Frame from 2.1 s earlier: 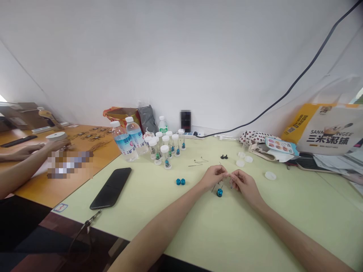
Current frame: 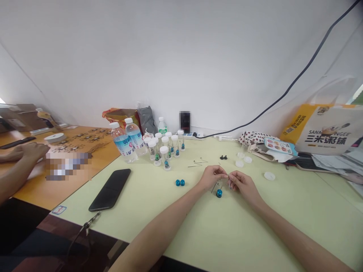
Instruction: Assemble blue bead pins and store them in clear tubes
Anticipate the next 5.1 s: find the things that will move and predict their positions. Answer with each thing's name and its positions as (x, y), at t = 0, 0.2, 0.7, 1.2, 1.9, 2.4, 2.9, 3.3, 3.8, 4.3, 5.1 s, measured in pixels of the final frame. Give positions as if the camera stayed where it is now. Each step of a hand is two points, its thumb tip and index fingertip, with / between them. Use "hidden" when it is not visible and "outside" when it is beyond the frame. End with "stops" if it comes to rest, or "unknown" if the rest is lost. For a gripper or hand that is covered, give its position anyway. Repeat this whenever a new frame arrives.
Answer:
thin silver metal tool: (229, 181) (229, 182) (229, 181) (229, 181) (233, 181) (241, 174) (239, 173) (231, 172) stops
left hand: (229, 177)/(226, 176) (228, 177)/(226, 176) (229, 177)/(226, 176) (229, 178)/(226, 176) (227, 174)/(226, 174) (231, 180)/(232, 175) (230, 170)/(228, 169) (230, 171)/(227, 167) (228, 165)/(226, 165) (229, 168)/(227, 165) (231, 171)/(227, 165)
right hand: (230, 174)/(229, 181) (230, 174)/(229, 181) (230, 175)/(229, 182) (230, 174)/(229, 181) (234, 172)/(233, 177) (243, 168)/(243, 171) (241, 169)/(242, 173) (233, 172)/(231, 173) (233, 172)/(232, 177) stops

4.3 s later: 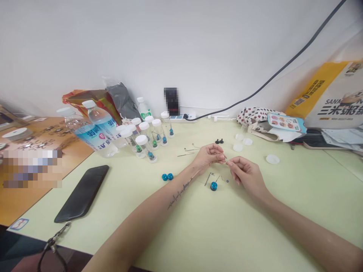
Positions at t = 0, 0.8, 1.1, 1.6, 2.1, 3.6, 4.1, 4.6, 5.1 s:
blue bead pin with bent wire: (214, 186) (214, 186) (214, 186) (214, 186) (214, 186) (212, 166) (212, 168) (212, 169) (217, 173)
thin silver metal tool: (227, 162) (227, 162) (227, 161) (227, 161) (228, 160) (219, 170) (219, 171) (219, 171) (223, 173)
left hand: (225, 157)/(222, 153) (227, 161)/(223, 153) (227, 161)/(223, 153) (226, 157)/(224, 153) (221, 151)/(222, 150) (215, 172)/(217, 165) (216, 175)/(217, 169) (217, 176)/(216, 169) (223, 183)/(221, 174)
right hand: (230, 163)/(228, 167) (230, 162)/(228, 167) (230, 162)/(228, 167) (231, 162)/(231, 168) (231, 161)/(229, 164) (224, 173)/(224, 177) (224, 175)/(223, 178) (225, 173)/(224, 177) (227, 171)/(225, 176)

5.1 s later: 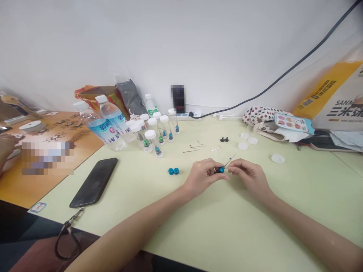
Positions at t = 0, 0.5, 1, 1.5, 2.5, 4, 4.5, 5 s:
blue bead pin with bent wire: (222, 169) (218, 165) (218, 165) (218, 166) (219, 168) (216, 165) stops
left hand: (229, 178)/(226, 170) (222, 170)/(224, 165) stops
right hand: (233, 167)/(230, 172) (231, 172)/(229, 173) (229, 173)/(229, 175) (230, 172)/(228, 175) (227, 170)/(225, 178) (232, 172)/(228, 173) (231, 171)/(226, 174) (227, 170)/(227, 180)

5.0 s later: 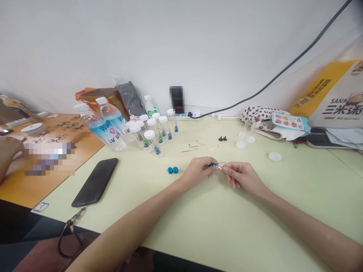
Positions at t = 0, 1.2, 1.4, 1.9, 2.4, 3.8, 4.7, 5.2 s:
right hand: (224, 168)/(225, 177) (228, 167)/(224, 162) (231, 168)/(225, 166) (230, 168)/(225, 169) (226, 170)/(223, 163) (228, 171)/(223, 170) (232, 169)/(224, 166) (233, 170)/(226, 168)

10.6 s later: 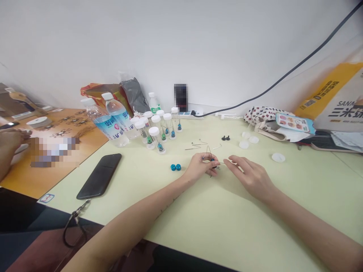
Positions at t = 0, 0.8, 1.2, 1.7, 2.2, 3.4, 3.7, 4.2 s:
right hand: (237, 167)/(225, 163) (237, 168)/(229, 167) (233, 168)/(227, 165) (230, 170)/(226, 163) (234, 165)/(231, 172) (234, 167)/(227, 168) (233, 165)/(227, 168) (234, 164)/(228, 166)

